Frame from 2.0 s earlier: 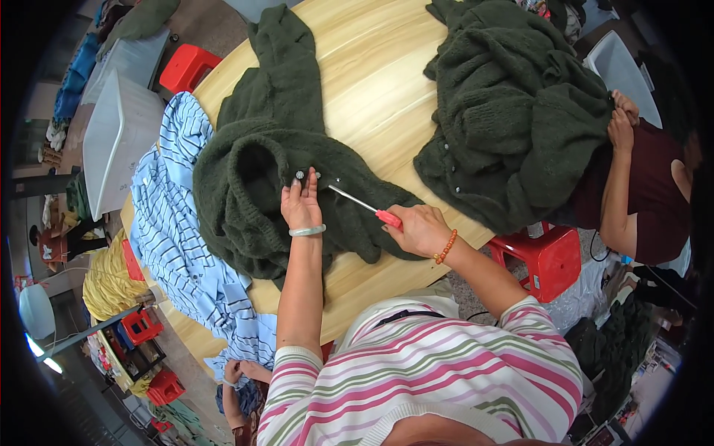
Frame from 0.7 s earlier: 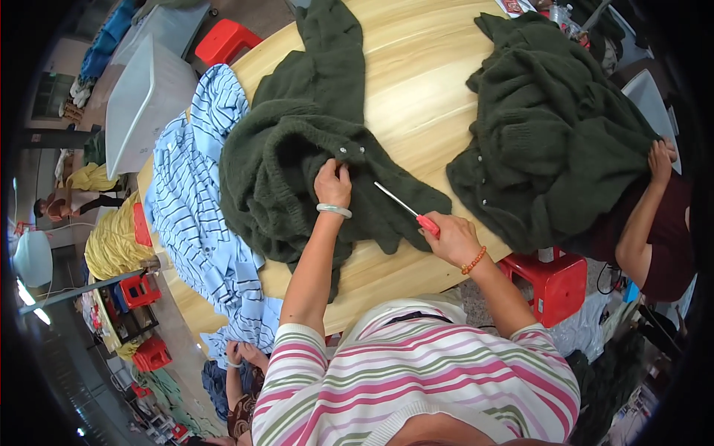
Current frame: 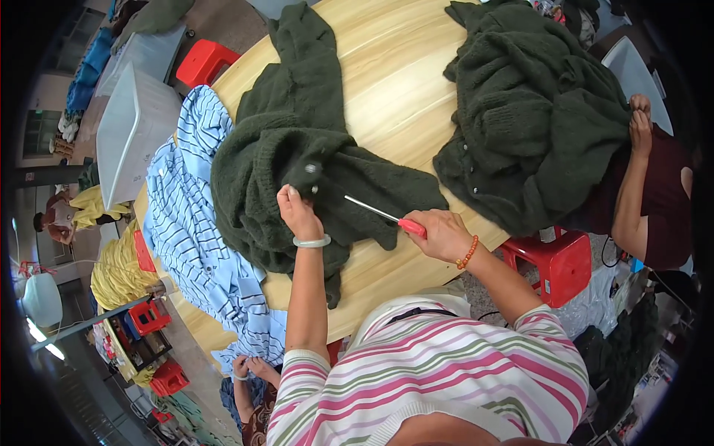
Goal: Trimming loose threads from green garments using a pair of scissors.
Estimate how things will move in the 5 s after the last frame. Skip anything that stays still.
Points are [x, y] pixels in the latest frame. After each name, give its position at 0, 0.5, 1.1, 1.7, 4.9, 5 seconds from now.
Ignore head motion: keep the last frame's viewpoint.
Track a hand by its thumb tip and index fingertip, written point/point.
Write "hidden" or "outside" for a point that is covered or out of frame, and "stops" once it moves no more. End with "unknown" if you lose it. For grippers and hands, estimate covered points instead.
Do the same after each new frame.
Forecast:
red-handled tool with long metal tip: [397, 220] [390, 238] [395, 231] hidden hidden hidden
dark green knit cardigan: [299, 167] [305, 169] [296, 161] [440, 138] [278, 191] [273, 198]
left hand: [293, 188]/[296, 183] [307, 184]/[317, 174] [286, 216]/[279, 210] [439, 287]/[452, 293] [300, 277]/[310, 260] [289, 288]/[296, 268]
right hand: [408, 232]/[408, 222] [405, 251]/[409, 240] [409, 244]/[413, 236] [509, 202]/[509, 194] [375, 162]/[365, 155] [369, 159]/[359, 152]

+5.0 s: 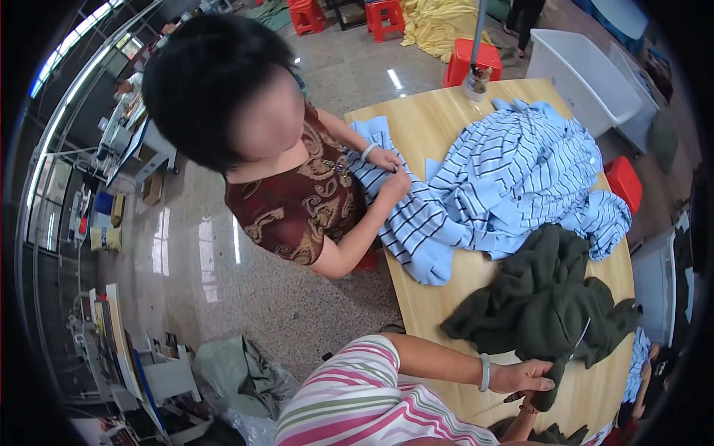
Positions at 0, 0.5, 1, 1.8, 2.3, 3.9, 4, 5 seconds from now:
red-handled tool with long metal tip: hidden [554, 439] [513, 413] [521, 380] [515, 392] [498, 402] [497, 403] [510, 424]
dark green knit cardigan: [563, 318] [565, 369] [544, 346] [550, 340] [552, 340] [548, 347] [547, 347] [539, 364]
left hand: [552, 386]/[555, 388] [570, 402]/[581, 399] [544, 307]/[545, 307] [527, 335]/[526, 336] [527, 340]/[530, 336] [526, 327]/[526, 327] [526, 327]/[525, 326] [454, 401]/[452, 399]
right hand: [538, 375]/[543, 366] [544, 434]/[554, 428] [498, 416]/[503, 412] [509, 391]/[513, 391] [503, 399]/[510, 396] [489, 415]/[494, 413] [488, 415]/[493, 413] [499, 430]/[503, 428]

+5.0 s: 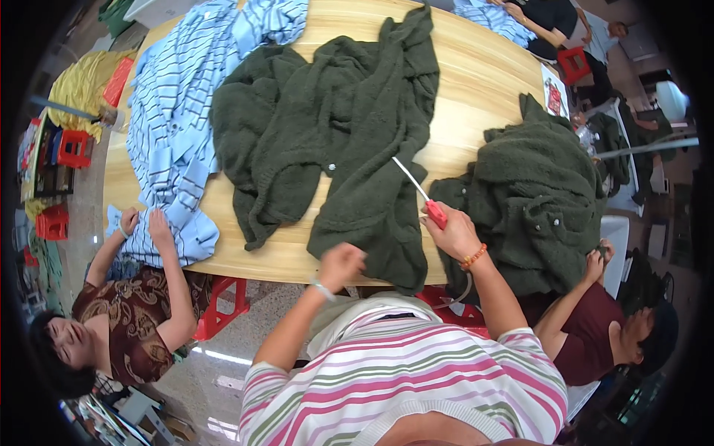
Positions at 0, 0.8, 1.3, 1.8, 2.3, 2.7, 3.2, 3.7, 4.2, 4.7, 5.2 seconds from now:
red-handled tool with long metal tip: [427, 201] [453, 203] [439, 196] [455, 217] [448, 206] [443, 207] [428, 201] [414, 235] [406, 232] [403, 241] [412, 220]
dark green knit cardigan: [357, 145] [364, 130] [356, 135] [363, 136] [349, 146] [347, 142] [367, 140] [362, 145] [363, 148] [361, 146] [366, 142]
left hand: [365, 255]/[366, 255] [362, 175]/[374, 152] [322, 190]/[307, 168] [365, 124]/[364, 115] [260, 119]/[250, 116] [286, 108]/[281, 101] [352, 193]/[357, 187] [363, 201]/[368, 195] [360, 203]/[366, 199] [358, 199]/[359, 191] [369, 175]/[366, 180]
right hand: [426, 219]/[430, 210] [447, 222]/[452, 216] [434, 214]/[439, 209] [448, 233]/[454, 230] [443, 222]/[448, 215] [440, 223]/[444, 216] [428, 221]/[433, 212] [422, 253]/[428, 246] [416, 251]/[422, 243] [412, 261]/[415, 251] [418, 239]/[423, 232]

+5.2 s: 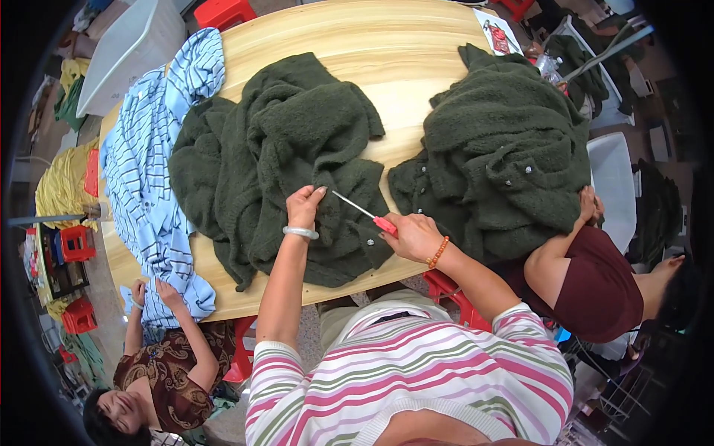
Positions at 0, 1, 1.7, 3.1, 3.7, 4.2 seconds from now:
red-handled tool with long metal tip: [374, 217] [387, 216] [387, 227] [389, 231] [402, 225] [404, 214]
left hand: [324, 186]/[322, 193] [324, 223]/[327, 218] [338, 183]/[335, 179] [336, 202]/[329, 193] [353, 177]/[345, 183] [321, 169]/[325, 170]
right hand: [385, 235]/[390, 225] [395, 234]/[399, 223] [400, 245]/[406, 240] [398, 250]/[403, 240] [409, 246]/[414, 238] [409, 233]/[415, 226]

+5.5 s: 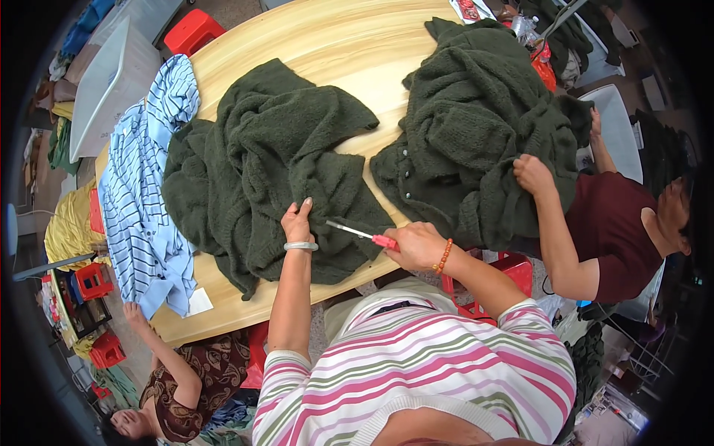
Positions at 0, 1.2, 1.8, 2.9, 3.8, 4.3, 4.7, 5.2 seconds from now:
red-handled tool with long metal tip: [371, 237] [361, 228] [379, 241] [574, 74] [370, 229] [366, 239] [370, 223] [371, 218]
dark green knit cardigan: [292, 167] [297, 166] [297, 166] [489, 71] [466, 83] stops
dark green knit cardigan: [201, 190] [201, 190] [201, 190] [201, 190] [239, 181] [244, 173] stops
left hand: [310, 197]/[307, 195] [314, 204]/[315, 200] [330, 217]/[325, 225] [448, 223]/[457, 203] [331, 220]/[328, 212] [326, 218]/[326, 216] [328, 194]/[325, 186] [330, 190]/[328, 189]
right hand: [389, 251]/[392, 242] [378, 240]/[384, 232] [394, 255]/[396, 245] [545, 89]/[549, 82] [382, 242]/[380, 228] [379, 250]/[384, 242] [382, 236]/[385, 228] [381, 231]/[383, 222]

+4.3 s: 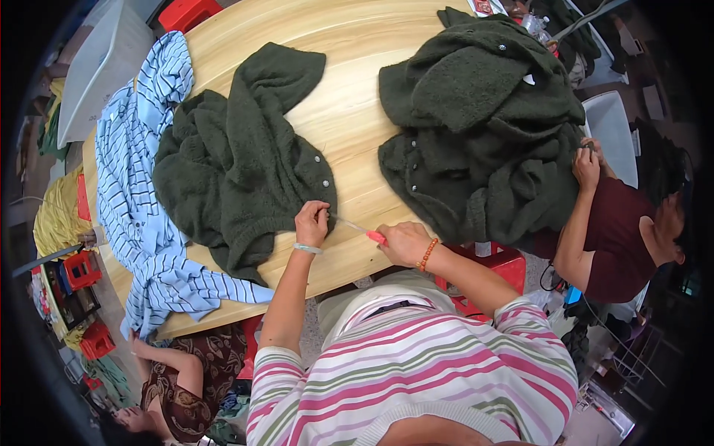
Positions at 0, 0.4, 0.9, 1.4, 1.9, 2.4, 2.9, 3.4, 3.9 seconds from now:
red-handled tool with long metal tip: [368, 233] [373, 216] [374, 212] [367, 197] [375, 194] [383, 200] [387, 202] [381, 200] [363, 176]
left hand: [325, 208]/[326, 207] [328, 183]/[325, 175] [331, 180]/[328, 179] [319, 164]/[316, 163] [320, 166]/[318, 164] [325, 162]/[319, 161] [327, 187]/[325, 185] [340, 179]/[334, 159] [339, 179]/[339, 161]
right hand: [382, 245]/[387, 237] [386, 230]/[389, 222] [384, 226]/[386, 216] [381, 213]/[386, 207] [384, 210]/[388, 199] [393, 216]/[395, 206] [397, 217]/[398, 207] [392, 217]/[397, 206] [375, 194]/[383, 189]

